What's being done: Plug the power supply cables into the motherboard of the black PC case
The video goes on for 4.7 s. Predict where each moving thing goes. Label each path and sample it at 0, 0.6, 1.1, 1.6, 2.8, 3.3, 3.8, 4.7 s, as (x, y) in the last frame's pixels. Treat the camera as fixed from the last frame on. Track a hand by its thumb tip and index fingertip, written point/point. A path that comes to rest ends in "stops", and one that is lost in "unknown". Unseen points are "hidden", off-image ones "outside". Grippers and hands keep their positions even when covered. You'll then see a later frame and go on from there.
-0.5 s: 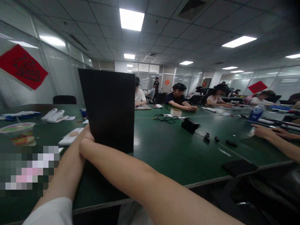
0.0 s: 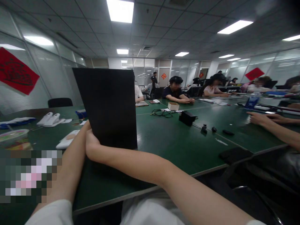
black PC case: hidden (126, 106) (138, 107) (145, 105) (141, 106) stops
multicolored power cable bundle with connector: hidden hidden (146, 116) (146, 116) (136, 115) (144, 107) (149, 101) (150, 101)

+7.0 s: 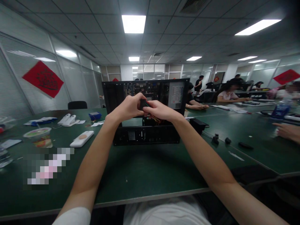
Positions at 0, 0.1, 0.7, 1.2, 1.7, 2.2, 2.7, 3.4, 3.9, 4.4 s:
multicolored power cable bundle with connector: (149, 111) (149, 111) (151, 107) (149, 111) (149, 117) (148, 119) stops
left hand: (145, 114)/(146, 102) (144, 113)/(146, 102) (145, 99)/(148, 97) (145, 106)/(147, 104) (145, 113)/(146, 112) (145, 117)/(147, 116) stops
right hand: (142, 110)/(142, 111) (142, 110)/(141, 111) (145, 96)/(146, 101) (150, 105)/(145, 103) (155, 114)/(152, 112) (153, 117)/(152, 116) (153, 118)/(151, 117) (152, 118)/(151, 118) (150, 116)/(149, 115) (149, 117)/(147, 115)

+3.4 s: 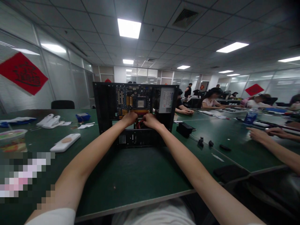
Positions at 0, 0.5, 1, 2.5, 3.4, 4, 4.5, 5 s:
right hand: (144, 121)/(142, 121) (142, 120)/(140, 119) (141, 120)/(139, 118) (141, 120)/(141, 118) (144, 119)/(142, 120) (145, 119)/(143, 121) (163, 129)/(166, 130) (170, 128)/(169, 127)

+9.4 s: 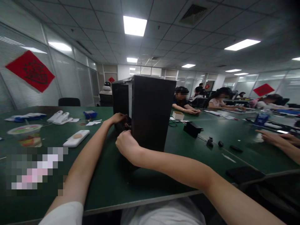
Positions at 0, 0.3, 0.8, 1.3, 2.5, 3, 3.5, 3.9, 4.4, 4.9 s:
black PC case: (141, 119) (145, 117) (148, 111) (150, 110) (152, 114) stops
multicolored power cable bundle with connector: hidden (163, 121) (163, 121) (163, 121) (163, 121) (163, 124) (153, 114) (178, 113) (174, 112) (170, 114)
left hand: (127, 114)/(126, 121) (128, 115)/(125, 123) (135, 122)/(128, 126) (144, 125)/(135, 125) (144, 133)/(132, 134) (143, 132)/(134, 135) (143, 126)/(143, 119) (155, 121)/(157, 111) (155, 116)/(156, 102) (152, 117)/(154, 104)
right hand: (120, 143)/(122, 141) (143, 137)/(145, 135) (160, 129)/(165, 129) (164, 123)/(168, 123) (166, 132)/(173, 132) (154, 127)/(156, 125) (146, 115)/(143, 117) (156, 116)/(159, 120) (154, 111)/(155, 116) (154, 113)/(154, 119)

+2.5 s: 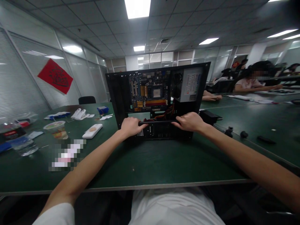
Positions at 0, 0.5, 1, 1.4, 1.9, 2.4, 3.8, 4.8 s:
multicolored power cable bundle with connector: (162, 116) (162, 115) (151, 105) (166, 104) (163, 103) (162, 105) (158, 113) (158, 114)
left hand: (148, 125)/(138, 126) (147, 124)/(140, 127) (147, 118)/(148, 111) (156, 112)/(158, 101) (155, 108)/(157, 92) (154, 109)/(155, 94) (152, 110)/(154, 112) (152, 112)/(154, 112)
right hand: (173, 123)/(180, 123) (158, 119)/(161, 116) (149, 107)/(147, 110) (155, 107)/(160, 111) (153, 102)/(156, 108) (153, 105)/(156, 110) (163, 111)/(163, 111) (163, 113)/(162, 113)

